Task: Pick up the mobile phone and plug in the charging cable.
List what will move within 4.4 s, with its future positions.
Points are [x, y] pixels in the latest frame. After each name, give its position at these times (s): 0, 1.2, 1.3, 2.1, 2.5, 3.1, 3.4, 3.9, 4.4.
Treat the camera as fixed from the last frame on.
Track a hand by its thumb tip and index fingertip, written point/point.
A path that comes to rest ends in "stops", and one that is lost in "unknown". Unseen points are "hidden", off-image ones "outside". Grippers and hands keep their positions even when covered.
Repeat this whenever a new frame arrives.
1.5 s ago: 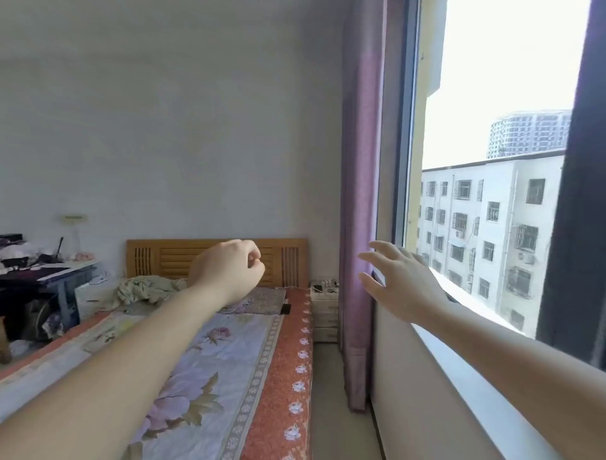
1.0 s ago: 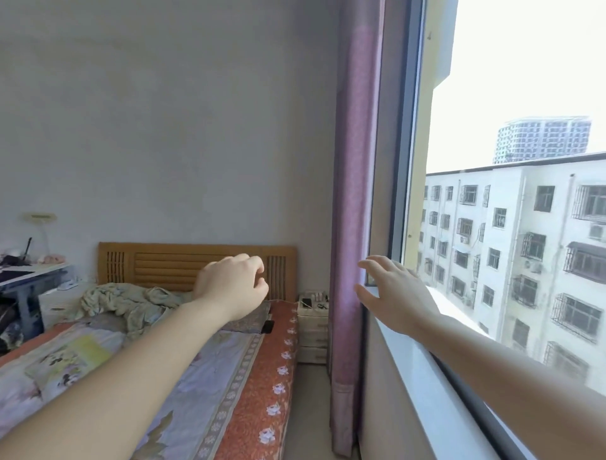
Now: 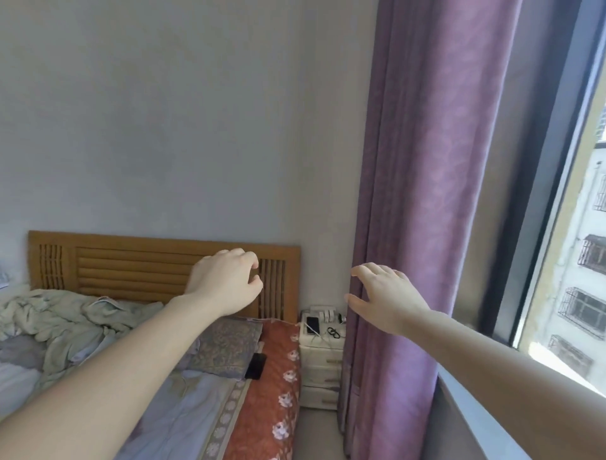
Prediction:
white charging cable with thick sleeve: [312, 332] [312, 332] [312, 332] [312, 332] [312, 332] [308, 326] [316, 326] [325, 344] [324, 344]
left hand: [262, 267]/[259, 257] [303, 257]/[300, 257] [305, 261]/[302, 262] [306, 309]/[304, 311] [306, 318]/[307, 318] [306, 320]/[307, 321] [309, 320]/[307, 320] [316, 324]/[305, 321] [316, 326]/[307, 326]
right hand: [345, 293]/[351, 272] [325, 266]/[328, 263] [327, 270]/[329, 268] [322, 314]/[324, 314] [316, 321]/[318, 319] [308, 323]/[311, 325] [316, 322]/[317, 325] [322, 332]/[322, 333] [321, 332]/[320, 332]

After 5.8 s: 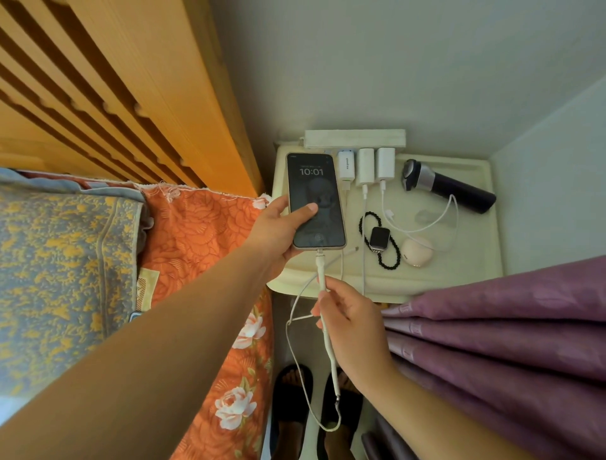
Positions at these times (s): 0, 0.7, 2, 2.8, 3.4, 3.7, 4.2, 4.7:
black-screen smartphone: [315, 200] [331, 198] hidden hidden hidden hidden hidden [294, 255]
white charging cable with thick sleeve: [329, 351] [328, 401] hidden hidden hidden hidden hidden [294, 384]
left hand: [316, 204]/[310, 194] [333, 208]/[328, 196] unknown
right hand: [322, 291]/[314, 296] [339, 260]/[332, 283] outside unknown

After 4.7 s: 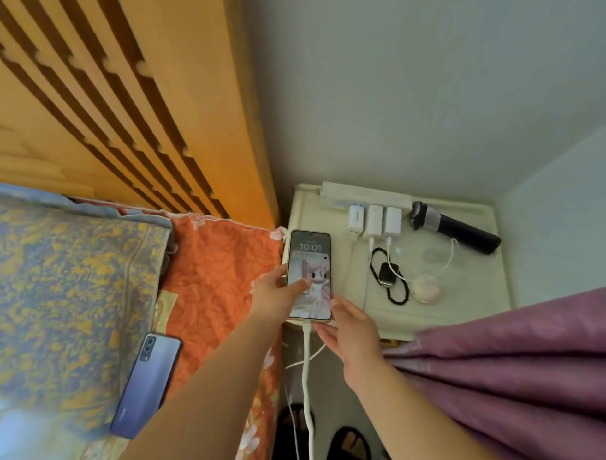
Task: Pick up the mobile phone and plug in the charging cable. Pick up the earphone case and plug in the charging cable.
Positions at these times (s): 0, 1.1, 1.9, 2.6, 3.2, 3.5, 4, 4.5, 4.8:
black-screen smartphone: [310, 275] [340, 240] [362, 237] stops
white charging cable with thick sleeve: [306, 389] [362, 391] stops
plain white charging cable: [367, 280] [367, 280] [355, 313] [369, 298] [385, 243] [312, 220] [301, 165] [312, 135] [320, 129]
left hand: [307, 281]/[304, 270] [316, 267]/[294, 253] [364, 347]/[369, 341] [384, 245]/[393, 247] [382, 328]/[387, 321] [377, 268]/[389, 264] [384, 203]/[389, 206] [373, 331]/[370, 296] [372, 296]/[381, 297]
right hand: [333, 302]/[328, 294] [366, 318]/[365, 302] [364, 271]/[368, 269] [371, 334]/[368, 320] [400, 213]/[398, 198] [420, 256]/[371, 272] [352, 301]/[349, 297] [416, 206]/[414, 203] [433, 199]/[415, 200]

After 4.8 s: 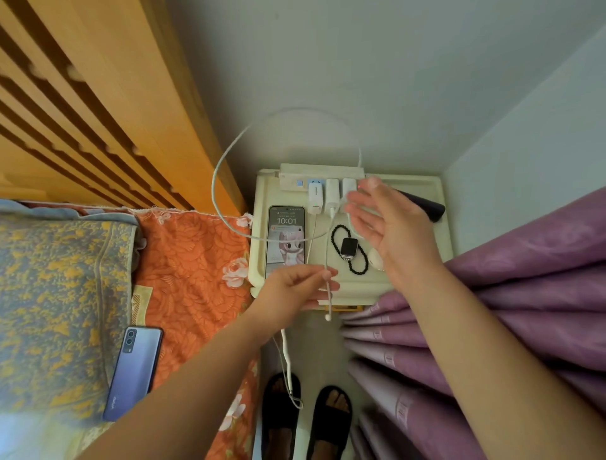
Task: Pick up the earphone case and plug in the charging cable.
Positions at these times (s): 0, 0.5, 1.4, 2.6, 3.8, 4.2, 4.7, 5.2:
round white earphone case: [375, 259] [375, 259] [375, 259] [342, 249] hidden hidden hidden hidden
plain white charging cable: [275, 114] [256, 156] [311, 286] [347, 337] hidden hidden hidden hidden
left hand: [328, 272]/[337, 271] [332, 203]/[344, 210] [340, 308]/[340, 327] [338, 231]/[351, 246] unknown
right hand: [371, 182]/[357, 183] [335, 276]/[341, 225] [388, 267]/[370, 265] [376, 281]/[363, 286] unknown

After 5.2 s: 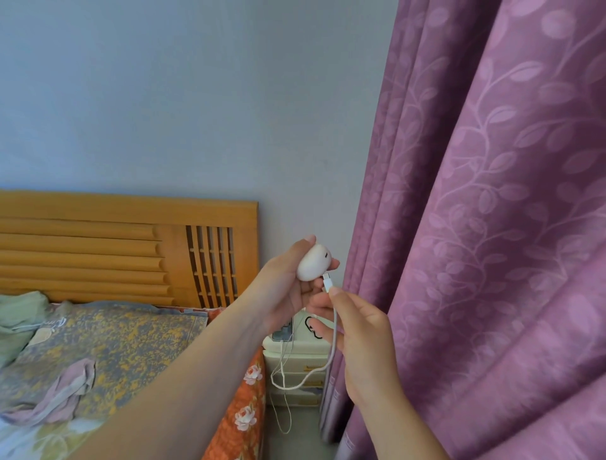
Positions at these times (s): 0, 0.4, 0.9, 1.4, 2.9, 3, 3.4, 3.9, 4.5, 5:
round white earphone case: [313, 263] [313, 263] [310, 262] [314, 271] [287, 276] [286, 281] [286, 297] [286, 311] stops
plain white charging cable: [305, 379] [303, 381] [305, 391] [300, 396] [310, 373] [310, 396] [299, 400] [288, 357] [283, 354] [295, 356]
left hand: [317, 237]/[329, 255] [323, 239]/[331, 254] [321, 246]/[320, 254] [331, 256]/[328, 273] [292, 271]/[291, 271] [291, 276]/[290, 277] [291, 293]/[289, 295] [290, 307]/[284, 309] [286, 310]/[279, 308] [299, 306]/[297, 309]

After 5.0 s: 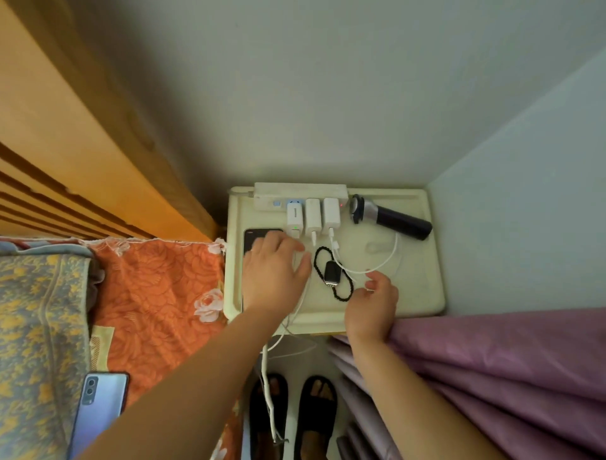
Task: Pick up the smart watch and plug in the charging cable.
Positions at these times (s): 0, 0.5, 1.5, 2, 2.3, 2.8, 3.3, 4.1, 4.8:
smart watch with black braided band: [332, 272] [337, 267] [296, 309] outside hidden hidden hidden hidden [387, 347]
thin white watch charging cable: [381, 266] [382, 265] [399, 312] hidden hidden hidden hidden hidden outside
left hand: [304, 253]/[298, 252] [342, 268]/[329, 267] [324, 313]/[310, 318] unknown
right hand: [366, 292]/[367, 272] [352, 271]/[353, 261] [362, 352]/[349, 363] unknown

